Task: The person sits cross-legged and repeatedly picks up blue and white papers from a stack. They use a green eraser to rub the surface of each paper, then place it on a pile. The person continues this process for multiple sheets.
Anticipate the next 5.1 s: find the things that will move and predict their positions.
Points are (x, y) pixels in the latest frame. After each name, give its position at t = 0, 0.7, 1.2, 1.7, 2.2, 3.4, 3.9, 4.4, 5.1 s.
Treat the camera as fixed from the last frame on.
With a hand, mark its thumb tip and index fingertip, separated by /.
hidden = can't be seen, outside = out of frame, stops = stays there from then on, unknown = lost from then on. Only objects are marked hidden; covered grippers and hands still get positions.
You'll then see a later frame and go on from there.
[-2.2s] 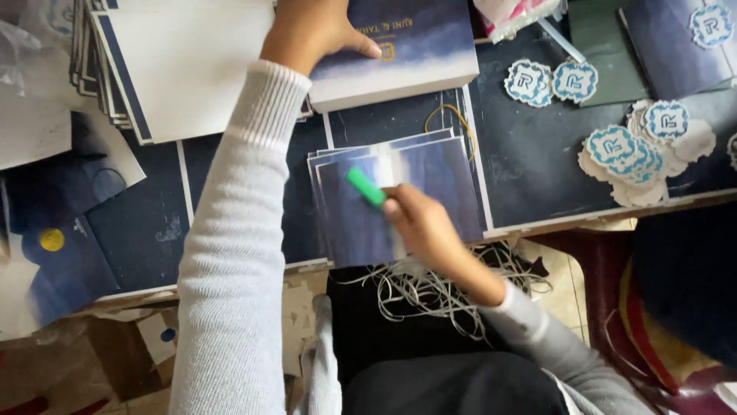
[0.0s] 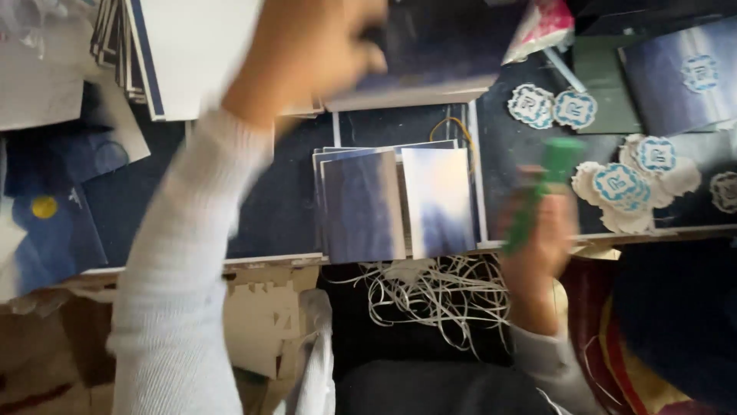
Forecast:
green highlighter-shaped rubbing tool: (544, 190) (490, 193) (273, 204) (310, 308) (513, 261) (488, 224) (678, 242) (532, 233) (482, 209)
white-bordered brown board with blue front: (432, 37) (413, 213) (411, 183) (411, 183) (411, 183) (411, 183) (411, 183) (411, 183) hidden
blue and white gatefold invitation: (207, 52) (235, 68) (240, 74) (395, 176) (204, 190) (378, 256) (579, 281) (418, 223) (401, 203)
left hand: (377, 57)/(377, 33) (157, 97)/(145, 110) (225, 178)/(213, 162) (331, 257)/(309, 233) (202, 193)/(181, 176) (318, 175)/(302, 206) (408, 226)/(413, 187) (347, 220)/(339, 236) (337, 219)/(328, 229)
right hand: (547, 197)/(532, 180) (471, 205)/(486, 190) (275, 178)/(264, 154) (310, 269)/(320, 262) (471, 279)/(482, 279) (450, 243)/(462, 210) (638, 252)/(642, 256) (487, 224)/(519, 190) (466, 205)/(476, 173)

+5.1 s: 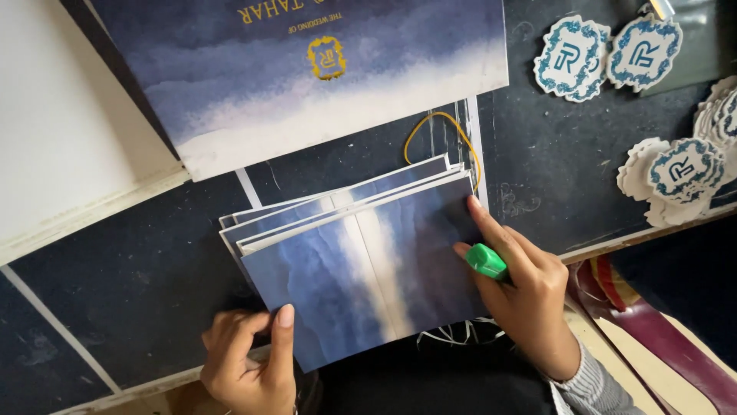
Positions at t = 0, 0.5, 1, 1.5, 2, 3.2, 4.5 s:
green highlighter-shaped rubbing tool: (486, 262) (485, 256) (496, 247) (489, 247) (483, 241) (512, 240) (399, 342)
left hand: (287, 307)/(279, 320) (287, 301)/(282, 320) (285, 300)/(279, 327) (294, 296)/(283, 321) (296, 293)/(282, 327) (287, 284)/(276, 308) (199, 399)/(205, 368)
right hand: (461, 245)/(473, 206) (462, 242)/(471, 205) (463, 232)/(480, 197) (463, 234)/(475, 202) (461, 232)/(471, 196) (473, 277)/(502, 251) (320, 347)/(269, 370)

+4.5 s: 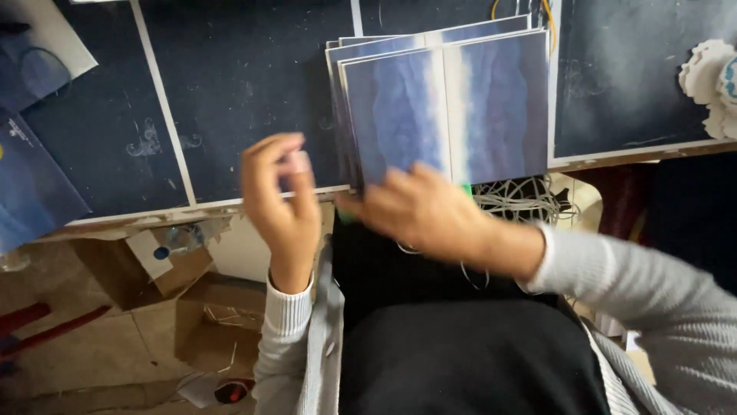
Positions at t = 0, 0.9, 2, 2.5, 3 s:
green highlighter-shaped rubbing tool: (464, 191) (530, 129) (660, 79) (525, 3) (699, 111)
blue and white gatefold invitation: (447, 113) (431, 116) (460, 109) (455, 105) (481, 99)
left hand: (300, 159)/(305, 144) (348, 182)/(335, 192) (366, 168)/(349, 165) (366, 168)/(348, 167) (398, 182)/(367, 134)
right hand: (384, 198)/(342, 194) (486, 141)/(557, 96) (658, 127)/(699, 75) (505, 75)/(515, 36) (719, 156)/(700, 132)

